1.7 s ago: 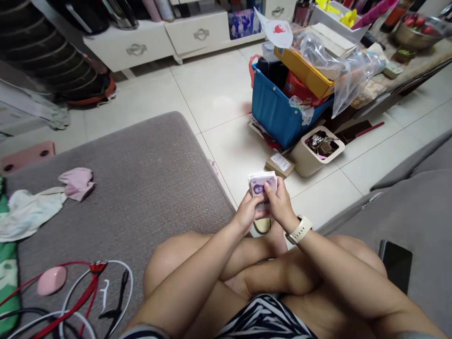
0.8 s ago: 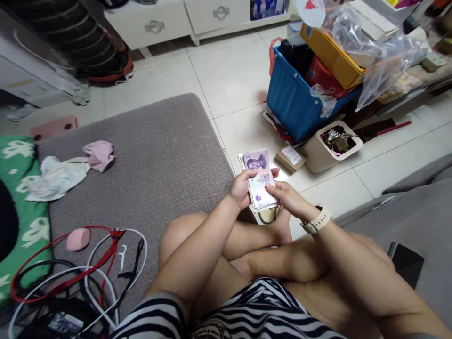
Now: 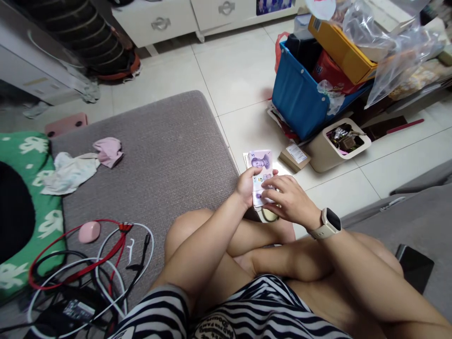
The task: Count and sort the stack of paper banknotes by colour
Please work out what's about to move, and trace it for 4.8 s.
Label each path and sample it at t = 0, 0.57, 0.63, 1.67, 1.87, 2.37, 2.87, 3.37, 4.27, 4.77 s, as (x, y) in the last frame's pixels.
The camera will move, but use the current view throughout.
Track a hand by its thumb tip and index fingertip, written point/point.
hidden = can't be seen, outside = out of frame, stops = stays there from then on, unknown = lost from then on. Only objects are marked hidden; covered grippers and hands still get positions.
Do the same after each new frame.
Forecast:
stack of purple banknotes: (261, 178) (260, 178) (261, 178) (273, 196) (276, 200) (281, 181) (282, 184) (280, 178) (281, 178) (270, 173)
left hand: (263, 169)/(274, 170) (264, 171)/(275, 170) (264, 171)/(275, 170) (276, 193)/(283, 185) (278, 201)/(284, 194) (272, 181)/(273, 176) (280, 183)/(283, 181) (280, 178)/(283, 180) (281, 182)/(283, 185) (267, 170)/(269, 173)
right hand: (264, 204)/(263, 200) (263, 202)/(263, 198) (264, 202)/(264, 198) (276, 179)/(270, 176) (276, 186)/(270, 186) (278, 175)/(274, 176) (279, 179)/(274, 180) (285, 170)/(281, 171) (290, 166)/(282, 172) (288, 163)/(288, 167)

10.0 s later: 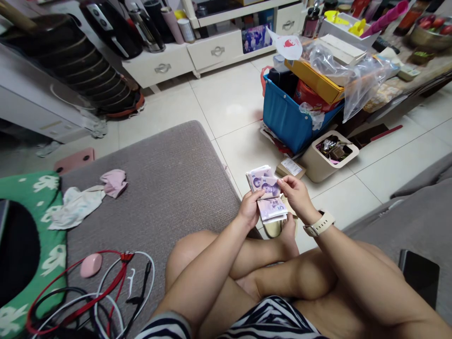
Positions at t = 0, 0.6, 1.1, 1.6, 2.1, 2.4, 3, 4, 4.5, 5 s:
left hand: (267, 191)/(267, 187) (258, 183)/(266, 184) (260, 184)/(266, 185) (261, 185)/(267, 186) (266, 192)/(266, 188) (259, 183)/(266, 184) (259, 184)/(267, 185) (266, 192)/(266, 189) (259, 183)/(267, 184) (258, 184)/(266, 186)

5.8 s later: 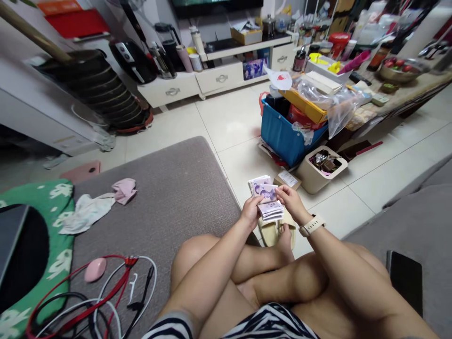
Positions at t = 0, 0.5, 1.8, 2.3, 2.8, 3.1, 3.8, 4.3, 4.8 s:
stack of purple banknotes: (266, 199) (266, 211) (260, 217) (260, 215) (263, 218) (264, 217) (263, 213) stops
left hand: (265, 196)/(266, 195) (266, 211)/(268, 206) (255, 208)/(261, 209) (254, 207)/(260, 210) (258, 209)/(263, 210) (261, 213)/(264, 210) (259, 207)/(263, 208) stops
right hand: (274, 189)/(277, 196) (276, 203)/(279, 213) (270, 211)/(273, 216) (271, 211)/(270, 215) (271, 211)/(274, 219) (273, 208)/(277, 213) (273, 207)/(276, 212) (272, 208)/(273, 208) (273, 207)/(273, 209)

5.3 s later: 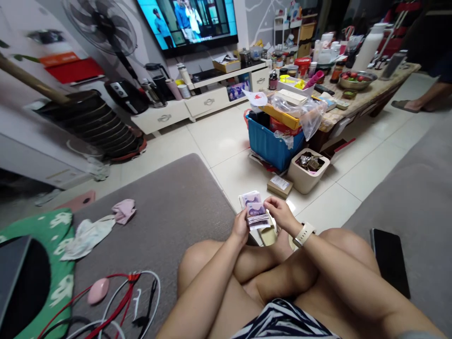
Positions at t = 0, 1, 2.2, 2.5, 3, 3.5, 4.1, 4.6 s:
left hand: (251, 206)/(255, 208) (256, 214)/(257, 210) (250, 206)/(255, 207) (252, 208)/(255, 207) (254, 209)/(256, 209) (250, 205)/(256, 207) (250, 205)/(255, 207) (253, 208)/(256, 208)

